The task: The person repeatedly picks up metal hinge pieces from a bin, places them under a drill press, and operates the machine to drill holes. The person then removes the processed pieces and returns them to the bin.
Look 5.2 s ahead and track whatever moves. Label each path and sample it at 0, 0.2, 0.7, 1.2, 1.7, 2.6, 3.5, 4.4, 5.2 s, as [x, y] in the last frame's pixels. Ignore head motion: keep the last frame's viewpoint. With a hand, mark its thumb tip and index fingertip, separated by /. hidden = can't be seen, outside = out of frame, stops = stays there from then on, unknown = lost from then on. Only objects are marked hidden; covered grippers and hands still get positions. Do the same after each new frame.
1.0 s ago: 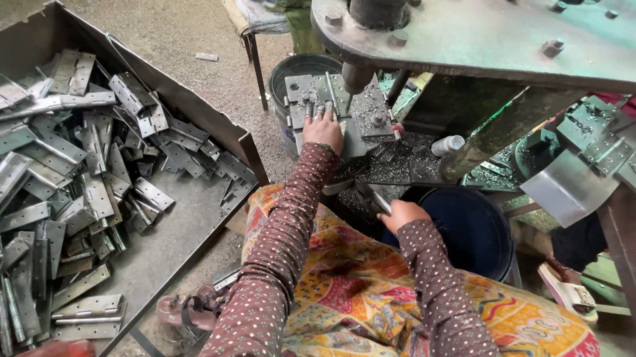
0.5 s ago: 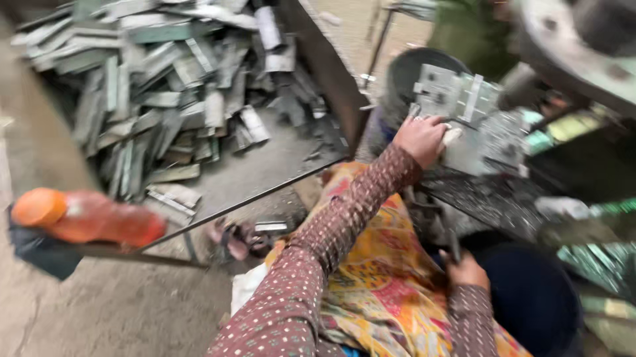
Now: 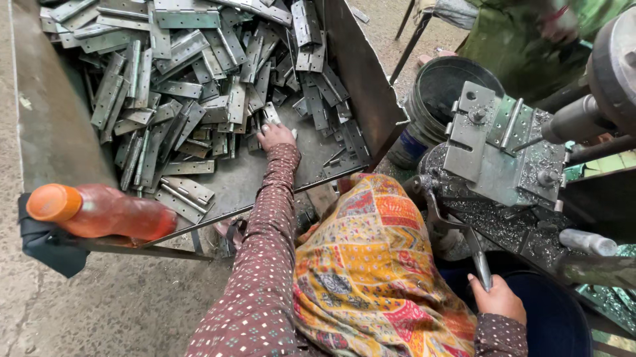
steel butt hinge: [268, 120] [279, 128] [305, 166] [294, 162] [302, 161] [517, 189] [526, 172] [525, 157] [524, 144]
drill press lever handle: [481, 266] [481, 268] [483, 264] [484, 266] [481, 273] [488, 263] [475, 253] [459, 264] [459, 267]
left hand: [282, 126]/[276, 122] [287, 144]/[283, 139] [298, 172]/[297, 160] [283, 161]/[278, 152] [289, 166]/[290, 152] [492, 211]/[490, 182] [492, 195]/[486, 175] [486, 178]/[480, 166] [481, 175]/[476, 167]
right hand: [470, 276]/[482, 289] [472, 277]/[485, 286] [474, 276]/[489, 286] [475, 278]/[488, 289] [472, 282]/[487, 293] [480, 278]/[494, 283] [471, 272]/[480, 275] [451, 276]/[465, 277] [453, 279]/[464, 280]

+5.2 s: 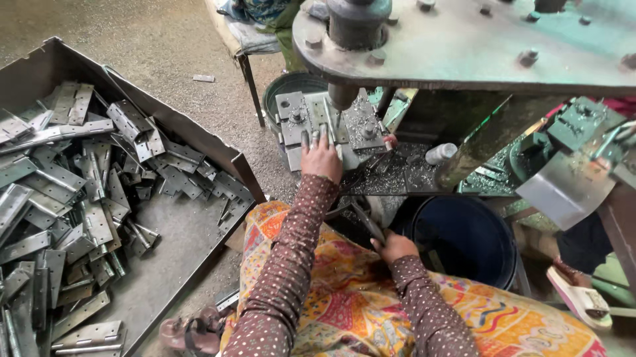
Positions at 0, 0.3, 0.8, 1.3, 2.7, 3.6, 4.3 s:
steel butt hinge: [327, 118] [326, 108] [327, 106] [351, 165] [330, 138] [329, 128] [328, 116]
drill press lever handle: [373, 228] [377, 212] [376, 224] [381, 210] [371, 225] [374, 215] [376, 214]
left hand: [332, 152]/[328, 148] [329, 144]/[325, 142] [327, 137]/[325, 135] [346, 182]/[347, 171] [338, 164]/[328, 150] [338, 154]/[330, 147] [335, 154]/[328, 152]
right hand: [372, 241]/[383, 235] [377, 230]/[392, 228] [373, 234]/[385, 235] [391, 194]/[399, 201] [370, 238]/[381, 234] [376, 230]/[389, 226] [377, 229]/[391, 225]

